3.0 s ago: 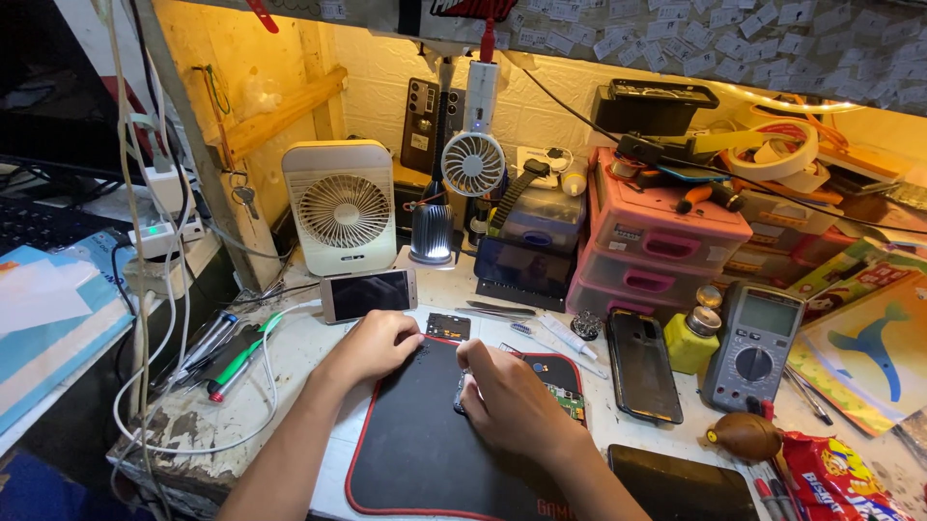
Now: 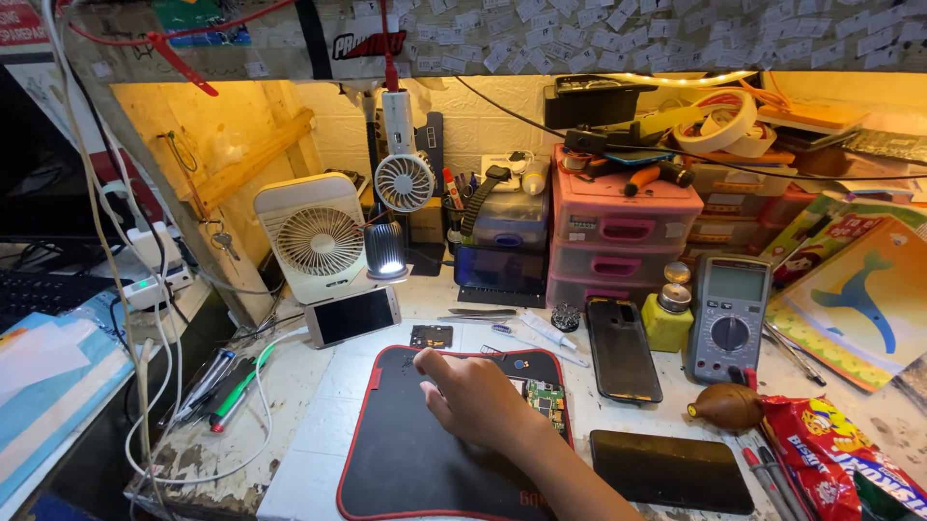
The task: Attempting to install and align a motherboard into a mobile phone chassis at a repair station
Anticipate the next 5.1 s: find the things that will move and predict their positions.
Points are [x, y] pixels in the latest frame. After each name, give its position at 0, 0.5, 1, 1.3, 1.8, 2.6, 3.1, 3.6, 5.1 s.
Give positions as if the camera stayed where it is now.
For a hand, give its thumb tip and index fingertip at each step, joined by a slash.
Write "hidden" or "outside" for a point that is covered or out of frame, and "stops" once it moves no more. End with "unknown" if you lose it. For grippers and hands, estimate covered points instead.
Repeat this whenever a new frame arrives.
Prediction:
thin silver precision screwdriver: hidden hidden hidden hidden hidden [364, 369] [364, 351] [397, 348] [408, 347]
right hand: [427, 391]/[427, 373] [430, 391]/[431, 373] [425, 387]/[430, 374] [435, 379]/[424, 367] [433, 382]/[436, 374] [455, 363]/[452, 355] [474, 343]/[468, 339] [476, 336]/[472, 327] [481, 334]/[475, 324]

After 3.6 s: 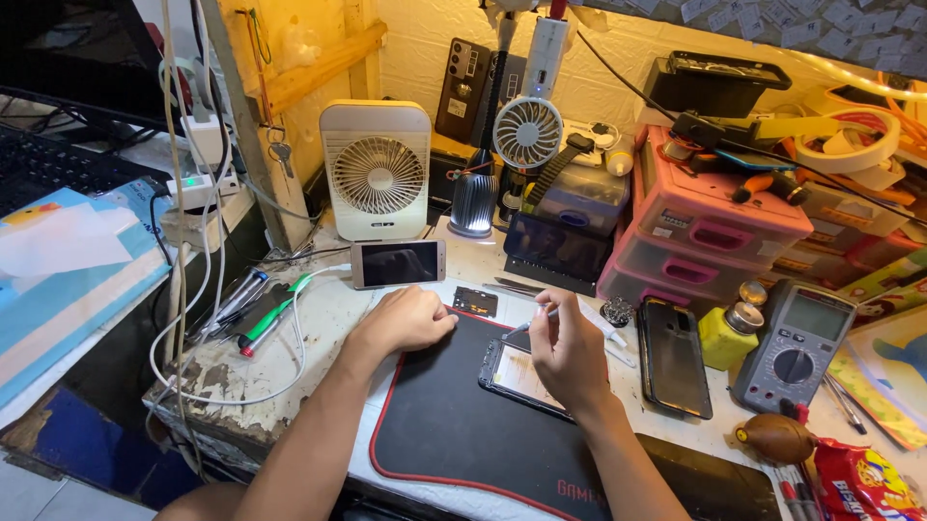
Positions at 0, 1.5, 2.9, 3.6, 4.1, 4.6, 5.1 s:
thin silver precision screwdriver: [527, 323] [534, 323] [520, 336] [509, 330] stops
left hand: [448, 323]/[428, 343] [494, 344]/[496, 336] [438, 310]/[439, 313] stops
right hand: [541, 313]/[539, 303] [546, 312]/[541, 300] [541, 348]/[530, 336] [540, 349]/[532, 337] [500, 382]/[509, 350] [497, 386]/[506, 349] [497, 400]/[506, 334]

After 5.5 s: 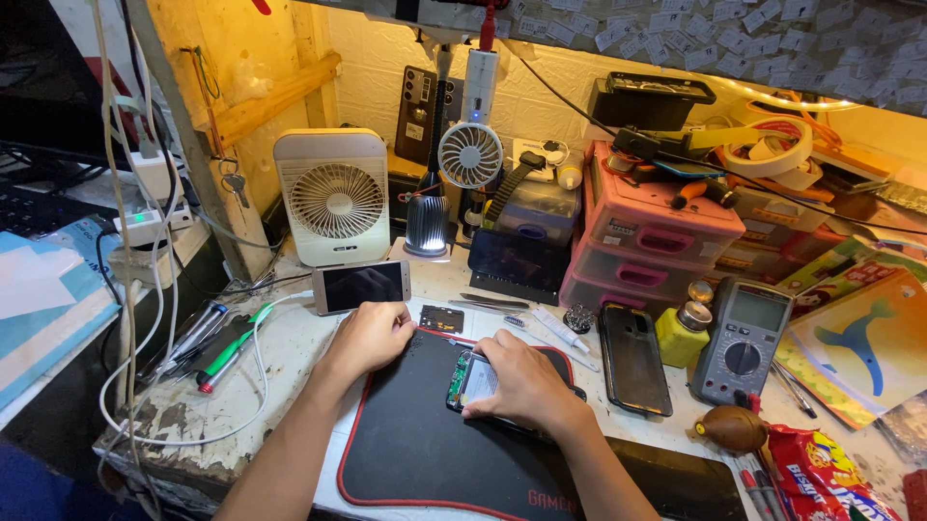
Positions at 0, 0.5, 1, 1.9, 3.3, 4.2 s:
left hand: [409, 327]/[406, 334] [410, 327]/[405, 335] [411, 323]/[406, 333] [441, 330]/[444, 338] [441, 355]/[475, 352] [436, 363]/[473, 356]

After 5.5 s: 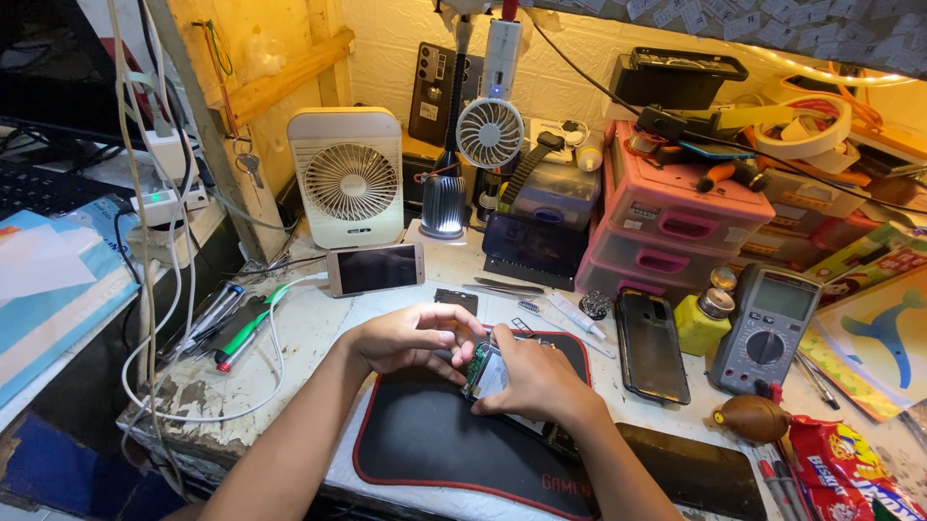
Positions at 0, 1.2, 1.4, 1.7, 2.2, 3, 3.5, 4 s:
opened phone chassis with battery and green boards: [514, 394] [514, 394] [515, 394] [518, 406] [498, 410] [502, 328] [490, 319] [489, 325]
left hand: [454, 338]/[483, 334] [458, 343]/[488, 339] [457, 342]/[488, 339] [452, 330]/[481, 329] [484, 370]/[490, 364] [465, 314]/[469, 309] [476, 329]/[474, 317] [478, 334]/[468, 326]
right hand: [470, 412]/[495, 353] [470, 412]/[493, 352] [472, 413]/[494, 352] [486, 397]/[489, 355] [481, 383]/[492, 354] [556, 286]/[541, 283] [513, 308]/[524, 298] [514, 312]/[513, 302]

